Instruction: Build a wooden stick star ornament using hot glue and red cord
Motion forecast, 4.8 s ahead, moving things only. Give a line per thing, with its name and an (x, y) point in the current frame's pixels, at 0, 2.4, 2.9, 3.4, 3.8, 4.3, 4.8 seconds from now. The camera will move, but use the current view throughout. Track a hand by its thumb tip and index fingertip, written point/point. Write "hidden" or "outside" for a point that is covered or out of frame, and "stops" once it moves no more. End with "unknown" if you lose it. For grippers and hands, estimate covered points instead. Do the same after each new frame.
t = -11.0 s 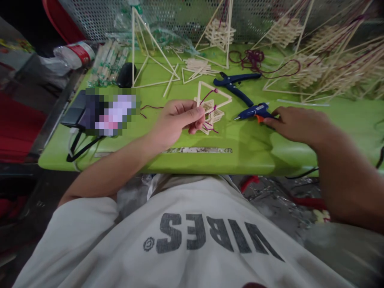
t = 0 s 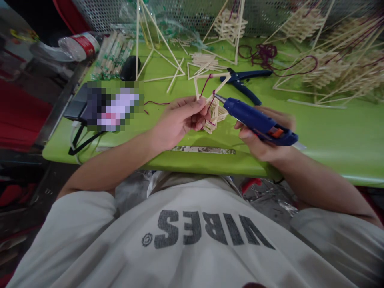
wooden stick triangle with red cord: (209, 87) (203, 82) (210, 87) (212, 93) (214, 91) (210, 83) (200, 69)
blue hot glue gun: (259, 122) hidden (289, 83) (303, 76) (321, 72) (278, 84) (238, 90)
woven wooden stick star: (212, 115) (212, 115) (212, 115) (212, 115) (212, 115) (212, 115) (201, 113)
left hand: (210, 93)/(201, 116) (208, 91)/(201, 111) (212, 105)/(205, 118) (212, 100)/(203, 121) (214, 97)/(202, 124) (206, 73)/(190, 119) (197, 71)/(184, 113)

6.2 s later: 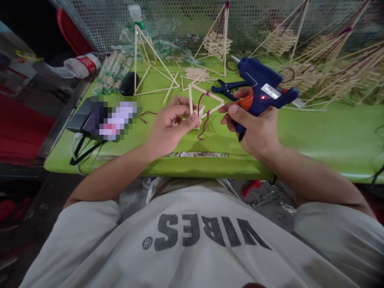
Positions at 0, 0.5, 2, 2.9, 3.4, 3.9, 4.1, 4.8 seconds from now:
wooden stick triangle with red cord: (203, 103) (205, 108) (193, 90) (205, 105) (211, 111) (207, 121) (209, 122) (192, 95)
blue hot glue gun: (263, 84) (262, 85) (241, 84) (257, 84) (254, 87) (238, 94) (235, 98) (233, 112)
left hand: (203, 117)/(200, 126) (207, 120)/(201, 129) (194, 103)/(192, 116) (209, 121)/(200, 132) (209, 128)/(198, 121) (196, 120)/(201, 114) (193, 119)/(203, 118) (179, 103)/(180, 102)
right hand: (226, 104)/(236, 98) (221, 112)/(237, 97) (245, 77)/(232, 96) (226, 103)/(238, 99) (218, 109)/(237, 103) (213, 118)/(228, 114) (215, 116)/(225, 115) unknown

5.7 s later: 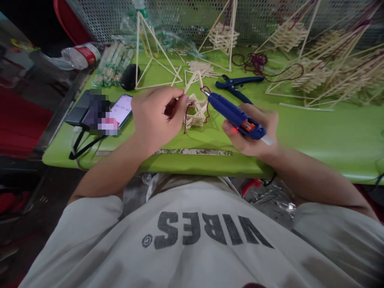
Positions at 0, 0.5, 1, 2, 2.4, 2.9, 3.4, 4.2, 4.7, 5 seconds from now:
wooden stick triangle with red cord: (194, 89) (195, 89) (196, 89) (195, 89) (195, 89) (195, 90) (198, 92) (206, 110) (191, 93) (191, 92)
blue hot glue gun: (236, 117) (234, 118) (234, 118) (233, 117) (234, 117) (236, 115) (264, 88) (267, 89) (238, 112) (235, 115)
left hand: (187, 97)/(183, 103) (190, 100)/(185, 104) (188, 100)/(186, 103) (191, 100)/(185, 104) (190, 100)/(185, 104) (192, 101)/(184, 104) (190, 94)/(182, 102) (195, 105)/(193, 110) (186, 98)/(177, 105) (182, 93)/(179, 104)
right hand: (220, 127)/(238, 128) (222, 127)/(240, 130) (220, 127)/(242, 130) (221, 127)/(243, 131) (221, 127)/(245, 131) (223, 126)/(241, 129) (241, 104)/(235, 108) (244, 103)/(234, 109) (224, 123)/(236, 122) unknown

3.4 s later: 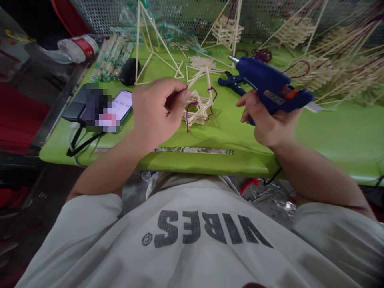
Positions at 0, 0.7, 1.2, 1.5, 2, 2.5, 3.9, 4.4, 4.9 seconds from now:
wooden stick triangle with red cord: (201, 88) (208, 107) (193, 90) (193, 88) (197, 89) (199, 92) (199, 92) stops
blue hot glue gun: (270, 85) (273, 86) (242, 110) (239, 113) (234, 118) (230, 121) hidden hidden hidden
left hand: (193, 91)/(184, 98) (198, 102)/(195, 108) (188, 94)/(179, 101) (184, 89)/(180, 101) (190, 94)/(186, 96) (187, 98)/(189, 93) (189, 98)/(190, 94) (189, 98)/(189, 95) (189, 95)/(187, 91)
right hand: (246, 102)/(238, 105) (249, 100)/(237, 106) (227, 122)/(239, 120) unknown

